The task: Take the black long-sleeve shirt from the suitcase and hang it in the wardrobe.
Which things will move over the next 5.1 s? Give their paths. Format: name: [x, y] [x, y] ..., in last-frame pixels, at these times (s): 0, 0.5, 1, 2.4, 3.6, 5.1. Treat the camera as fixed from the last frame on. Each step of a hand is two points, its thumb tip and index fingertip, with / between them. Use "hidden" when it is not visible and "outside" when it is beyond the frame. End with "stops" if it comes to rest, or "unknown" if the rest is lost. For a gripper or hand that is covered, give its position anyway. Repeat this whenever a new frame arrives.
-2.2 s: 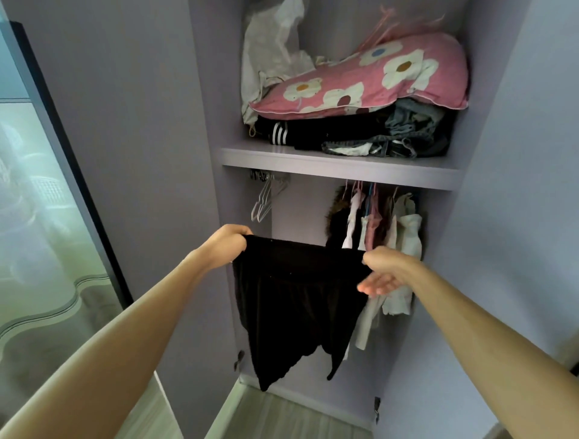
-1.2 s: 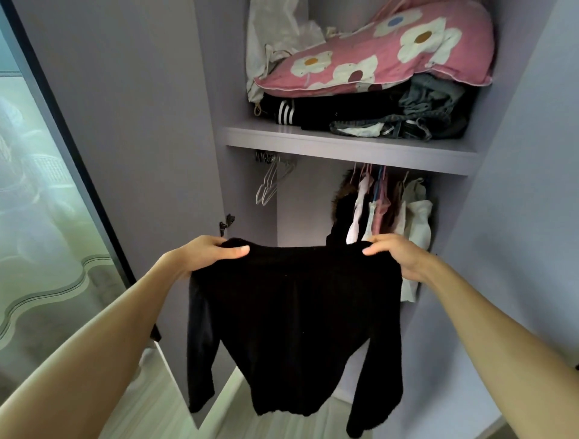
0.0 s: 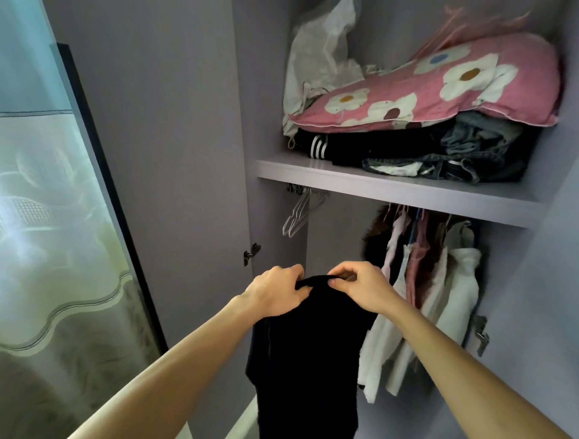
black long-sleeve shirt: [308, 358] [246, 279] [234, 256] [234, 268] [311, 343] [319, 300]
white wire hanger: hidden hidden [291, 213] [306, 221] [365, 310] [416, 272]
left hand: [309, 283]/[298, 284] [253, 217]/[266, 204] [231, 208]/[238, 202] [240, 218]/[242, 217] [343, 294]/[334, 304] [360, 235]/[364, 243]
right hand: [329, 281]/[327, 279] [296, 236]/[293, 234] [290, 222]/[292, 228] [317, 229]/[314, 243] [371, 270]/[379, 289] [453, 269]/[445, 282]

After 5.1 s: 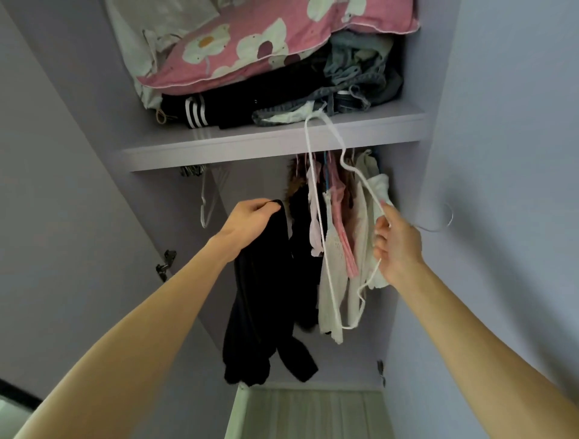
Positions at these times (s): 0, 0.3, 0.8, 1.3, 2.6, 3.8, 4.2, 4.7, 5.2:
black long-sleeve shirt: [261, 294] [259, 303] [276, 311] [277, 302] [280, 311] [261, 311] [252, 318] [245, 326] [265, 323]
white wire hanger: [348, 222] [338, 146] [289, 238] [286, 224] [277, 220] [231, 239] [220, 240] [222, 248] [230, 245]
left hand: [278, 202]/[287, 210] [268, 193]/[276, 200] [200, 188]/[209, 192] [210, 191]/[218, 206] [260, 200]/[261, 219] [248, 210]/[241, 237] [231, 206]/[228, 230] [236, 219]/[228, 241] [242, 213]/[241, 236]
right hand: [380, 205]/[377, 221] [365, 177]/[366, 178] [322, 218]/[334, 236] [281, 206]/[303, 207] [276, 182]/[268, 191] [301, 178]/[301, 198] [295, 225]/[291, 215] [289, 236]/[287, 238] [297, 235]/[292, 235]

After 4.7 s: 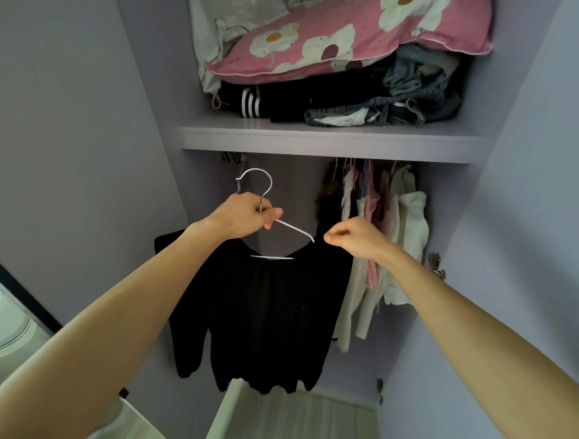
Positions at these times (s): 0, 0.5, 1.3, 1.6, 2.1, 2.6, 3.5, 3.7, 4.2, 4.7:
black long-sleeve shirt: [270, 312] [287, 314] [288, 319] [298, 323] [314, 290] [308, 251] [330, 250] [327, 252] [318, 247] [318, 247]
white wire hanger: [262, 234] [269, 233] [272, 236] [278, 232] [296, 211] [310, 190] [325, 179] stops
left hand: [280, 209]/[267, 229] [286, 205]/[280, 226] [279, 210]/[270, 225] [262, 211]/[259, 188] [246, 180]/[242, 143] [258, 169]/[247, 143] [258, 171]/[245, 144] [256, 180]/[246, 143] [306, 254]/[326, 223] outside
right hand: [325, 235]/[322, 237] [333, 235]/[327, 234] [311, 252]/[303, 255] [305, 249]/[301, 255] [298, 219]/[297, 225] [309, 214]/[304, 214] [304, 199]/[321, 190] [301, 205]/[318, 196] [340, 263]/[349, 243] outside

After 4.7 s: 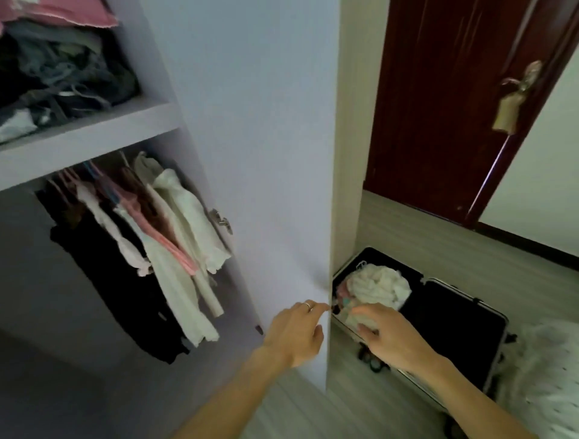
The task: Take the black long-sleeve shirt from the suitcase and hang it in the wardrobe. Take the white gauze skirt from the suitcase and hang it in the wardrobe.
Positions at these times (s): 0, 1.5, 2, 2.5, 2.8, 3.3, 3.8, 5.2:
white gauze skirt: hidden [420, 349] [414, 355] [444, 297] [436, 282] [360, 370] [236, 432] [229, 360]
left hand: [319, 323]/[328, 300] [403, 328]/[397, 316] [396, 343]/[392, 327] [407, 289]/[402, 282] [434, 296]/[423, 285] [346, 364]/[344, 355] [190, 426]/[192, 425] [175, 299]/[163, 323]
right hand: [357, 324]/[347, 310] [442, 359]/[449, 359] [433, 372]/[438, 375] [442, 284]/[449, 289] [434, 259]/[435, 272] [365, 340]/[367, 333] [258, 351]/[269, 347] [216, 322]/[196, 291]

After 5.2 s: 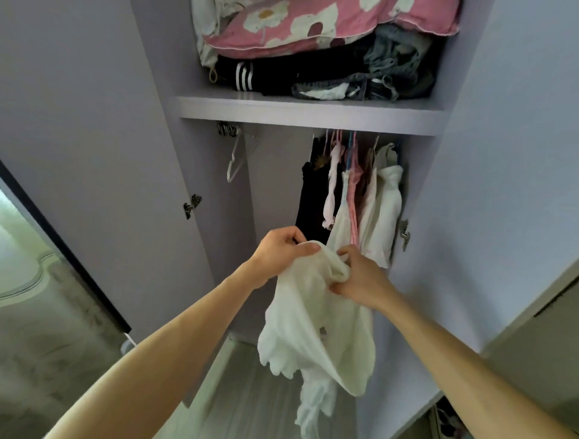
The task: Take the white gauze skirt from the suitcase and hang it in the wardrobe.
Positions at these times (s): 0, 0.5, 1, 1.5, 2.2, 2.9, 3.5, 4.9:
white gauze skirt: [315, 321] [301, 279] [290, 271] [290, 283] [235, 251] [179, 228] [183, 226] [253, 274]
white wire hanger: hidden hidden hidden hidden hidden [225, 153] [246, 156] [278, 209]
left hand: [320, 246]/[303, 253] [257, 212]/[248, 207] [261, 218]/[240, 210] [199, 253]/[205, 245] [173, 196]/[181, 192] [161, 165]/[163, 134] [162, 165]/[163, 135] [258, 204]/[262, 213]
right hand: [329, 287]/[336, 256] [372, 290]/[368, 285] [358, 218]/[352, 218] [364, 234]/[362, 237] [303, 219]/[297, 223] [220, 162]/[232, 170] [241, 146]/[247, 158] [290, 185]/[284, 201]

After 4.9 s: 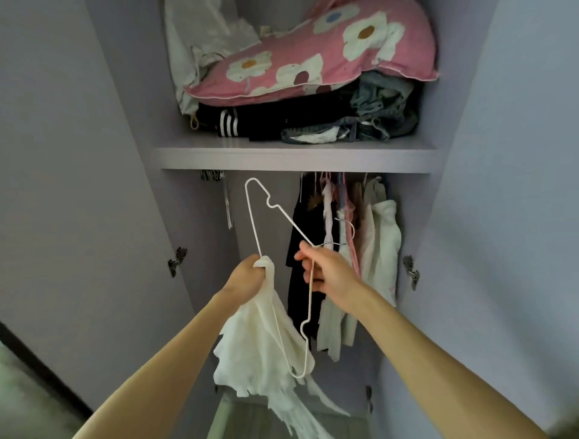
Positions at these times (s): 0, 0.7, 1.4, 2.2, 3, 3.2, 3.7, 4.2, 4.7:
white gauze skirt: [261, 344] [277, 318] [286, 279] [282, 284] [301, 289] [302, 284] [295, 294] [291, 295] [294, 298]
white wire hanger: [289, 272] [351, 191] [321, 253] [318, 250] [327, 259] [316, 258] [317, 243] [329, 249] [314, 260]
left hand: [263, 264]/[267, 273] [268, 243]/[263, 253] [235, 190]/[242, 193] [186, 202]/[187, 205] [186, 238]/[192, 240] [205, 229]/[214, 228] [213, 232]/[214, 255] [191, 261]/[183, 289] [257, 227]/[245, 254]
right hand: [300, 244]/[296, 261] [379, 210]/[390, 230] [333, 247]/[348, 263] [322, 235]/[340, 251] [320, 239]/[333, 257] [307, 242]/[319, 258] [305, 214]/[323, 234] [330, 215]/[337, 242] [312, 225]/[332, 249]

